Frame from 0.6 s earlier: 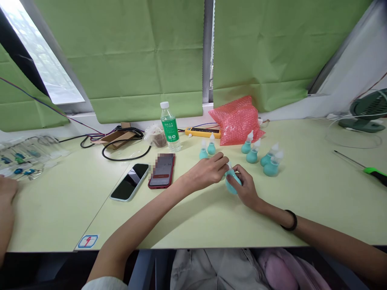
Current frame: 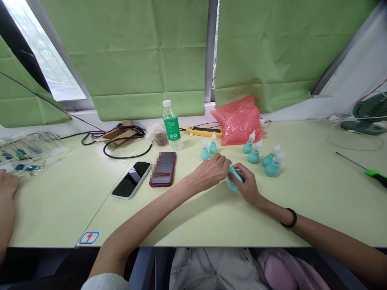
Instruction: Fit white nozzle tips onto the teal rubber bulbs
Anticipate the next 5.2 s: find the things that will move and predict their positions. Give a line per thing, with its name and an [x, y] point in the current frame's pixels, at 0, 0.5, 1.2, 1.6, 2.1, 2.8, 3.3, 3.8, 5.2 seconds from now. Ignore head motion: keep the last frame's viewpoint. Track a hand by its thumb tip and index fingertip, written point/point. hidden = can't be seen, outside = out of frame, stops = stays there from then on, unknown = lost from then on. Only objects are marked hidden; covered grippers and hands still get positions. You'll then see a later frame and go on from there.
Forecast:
teal rubber bulb: [233, 181] [235, 180] [230, 188] [229, 189] [233, 194] [239, 162] stops
teal rubber bulb: [204, 154] [204, 154] [204, 154] [204, 154] [204, 154] [204, 154] [208, 155] [232, 181] [235, 181]
translucent white nozzle: [229, 167] [229, 165] [218, 174] [216, 171] [213, 166] hidden hidden hidden hidden
translucent white nozzle: [205, 144] [205, 144] [205, 144] [205, 144] [205, 144] [205, 144] [207, 144] [220, 168] [219, 178]
left hand: [223, 168]/[224, 169] [218, 153]/[218, 157] [197, 161]/[204, 162] [229, 173]/[214, 181] [221, 160]/[209, 167] [200, 164]/[201, 163] [209, 143]/[206, 143] [219, 162]/[220, 160] [213, 181]/[219, 176]
right hand: [228, 174]/[232, 175] [232, 172]/[231, 173] [222, 185]/[223, 183] [221, 187]/[225, 191] [226, 196]/[224, 194] [237, 160]/[235, 156] [238, 160]/[238, 153] [227, 186]/[224, 169] [221, 183]/[224, 181]

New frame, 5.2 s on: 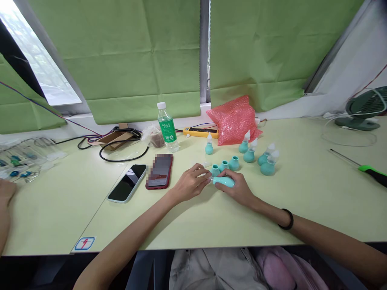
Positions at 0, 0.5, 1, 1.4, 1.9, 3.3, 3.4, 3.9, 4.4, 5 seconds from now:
teal rubber bulb: [225, 182] [223, 183] [223, 184] [222, 187] [223, 187] [219, 195] [219, 195] [227, 146] [217, 159] [217, 159]
left hand: [208, 182]/[214, 177] [210, 181]/[210, 180] [207, 180]/[209, 180] [208, 181]/[206, 184] [197, 167]/[198, 168] [213, 187]/[206, 201] [212, 185]/[203, 197] [209, 186]/[209, 179] [204, 182]/[205, 176] [202, 180]/[203, 173]
right hand: [216, 184]/[219, 182] [216, 184]/[218, 182] [216, 185]/[217, 180] [216, 187]/[217, 184] [214, 185]/[219, 186] [211, 203]/[210, 200] [211, 208]/[210, 202] [223, 144]/[221, 139] [216, 155]/[218, 152] [211, 136]/[209, 136]

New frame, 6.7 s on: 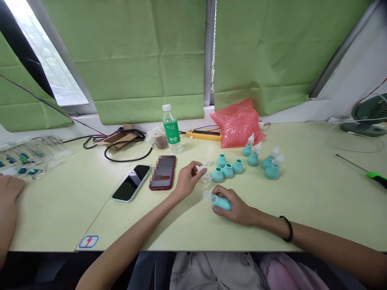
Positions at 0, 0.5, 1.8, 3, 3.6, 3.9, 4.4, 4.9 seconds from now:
teal rubber bulb: [223, 203] [222, 193] [221, 192] [223, 194] [228, 192] [229, 191] [225, 193] [225, 193]
translucent white nozzle: [210, 197] [213, 178] [216, 176] stops
left hand: [205, 169]/[204, 169] [208, 178]/[211, 177] [213, 179]/[215, 178] [213, 180]/[213, 182] [216, 182]/[217, 180] stops
right hand: [214, 209]/[216, 202] [217, 185]/[216, 187] [219, 182]/[214, 186] [220, 186]/[219, 191] [223, 180]/[217, 190] [223, 179]/[218, 189] [220, 187]/[219, 189] [219, 187]/[218, 189]

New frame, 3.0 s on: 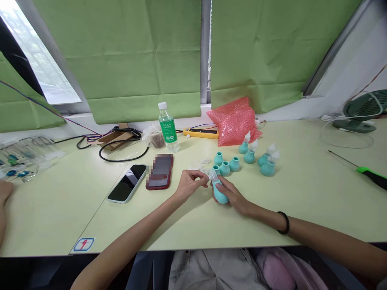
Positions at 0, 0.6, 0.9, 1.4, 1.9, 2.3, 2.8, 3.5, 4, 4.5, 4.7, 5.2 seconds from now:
teal rubber bulb: [220, 193] [225, 190] [225, 190] [222, 192] [222, 192] [222, 191] [221, 193] [222, 192] [218, 197] [218, 202] [218, 208] [222, 140]
translucent white nozzle: [213, 176] [214, 175] [214, 174] [214, 176] [214, 176] [216, 176] [214, 176] [213, 183] [205, 190] [206, 196] [203, 179] hidden
left hand: [210, 178]/[210, 180] [213, 180]/[214, 178] [210, 176]/[213, 180] [212, 178]/[214, 178] [212, 177]/[213, 180] [211, 177]/[214, 178] [209, 178]/[210, 182] [195, 170]/[196, 173] [215, 186]/[203, 196] [212, 186]/[201, 195] [204, 172]/[201, 188] [204, 180]/[206, 170]
right hand: [217, 184]/[216, 189] [220, 178]/[214, 188] [220, 177]/[216, 187] [217, 185]/[216, 188] [216, 185]/[215, 187] [220, 181]/[215, 186] [217, 184]/[215, 188] [214, 190]/[214, 190] [210, 201]/[212, 202] [211, 210]/[209, 207] [212, 214]/[213, 210] [217, 143]/[217, 139]

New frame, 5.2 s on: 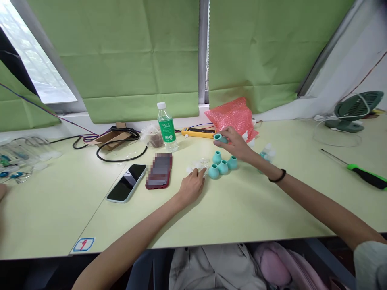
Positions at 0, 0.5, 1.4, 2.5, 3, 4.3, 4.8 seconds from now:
teal rubber bulb: [221, 139] [217, 148] [215, 150] stops
teal rubber bulb: [241, 147] [241, 147] [219, 142] [198, 186] [200, 191] [220, 187] [220, 180]
translucent white nozzle: [245, 136] [245, 136] [235, 134] [205, 172] [208, 177] [214, 174] [212, 173]
left hand: [203, 179]/[205, 169] [198, 179]/[205, 172] [206, 178]/[202, 164] [202, 171]/[208, 179] [205, 174]/[207, 177] [209, 176]/[211, 180] [205, 177]/[205, 179]
right hand: [216, 142]/[215, 138] [213, 150]/[213, 146] [232, 136]/[232, 136] [200, 161]/[201, 161] [209, 178]/[206, 164] [213, 178]/[214, 177] [212, 180]/[211, 173]

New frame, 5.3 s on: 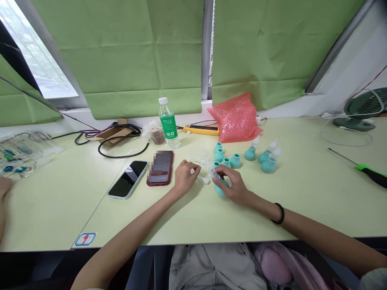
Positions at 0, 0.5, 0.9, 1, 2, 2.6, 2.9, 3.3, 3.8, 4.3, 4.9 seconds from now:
teal rubber bulb: [221, 186] [219, 183] [217, 187] [219, 190] [229, 152] stops
teal rubber bulb: [250, 154] [250, 154] [250, 154] [250, 154] hidden [250, 155] [249, 141] [214, 180] [205, 184] [205, 186] [204, 186]
translucent white nozzle: [215, 174] [211, 176] [209, 183] [201, 175] hidden hidden hidden hidden hidden hidden hidden
translucent white nozzle: [256, 143] [256, 143] [256, 143] [256, 143] hidden hidden [257, 132] [223, 163] [209, 174] [204, 172] [202, 168]
left hand: [200, 168]/[203, 171] [209, 172]/[206, 180] [211, 173]/[202, 186] [206, 168]/[198, 181] [207, 182]/[217, 174] [208, 179]/[210, 175] [210, 178]/[213, 172] [218, 186]/[210, 165] [214, 181]/[211, 187] [209, 174]/[209, 174] [212, 176]/[209, 176]
right hand: [215, 179]/[214, 176] [208, 188]/[210, 184] [209, 192]/[211, 196] [210, 193]/[213, 197] [229, 149]/[226, 145] [250, 144]/[244, 140] [256, 129]/[252, 127] [216, 157]/[215, 159] [196, 159]/[209, 163] [205, 150]/[212, 153] [208, 173]/[204, 166]

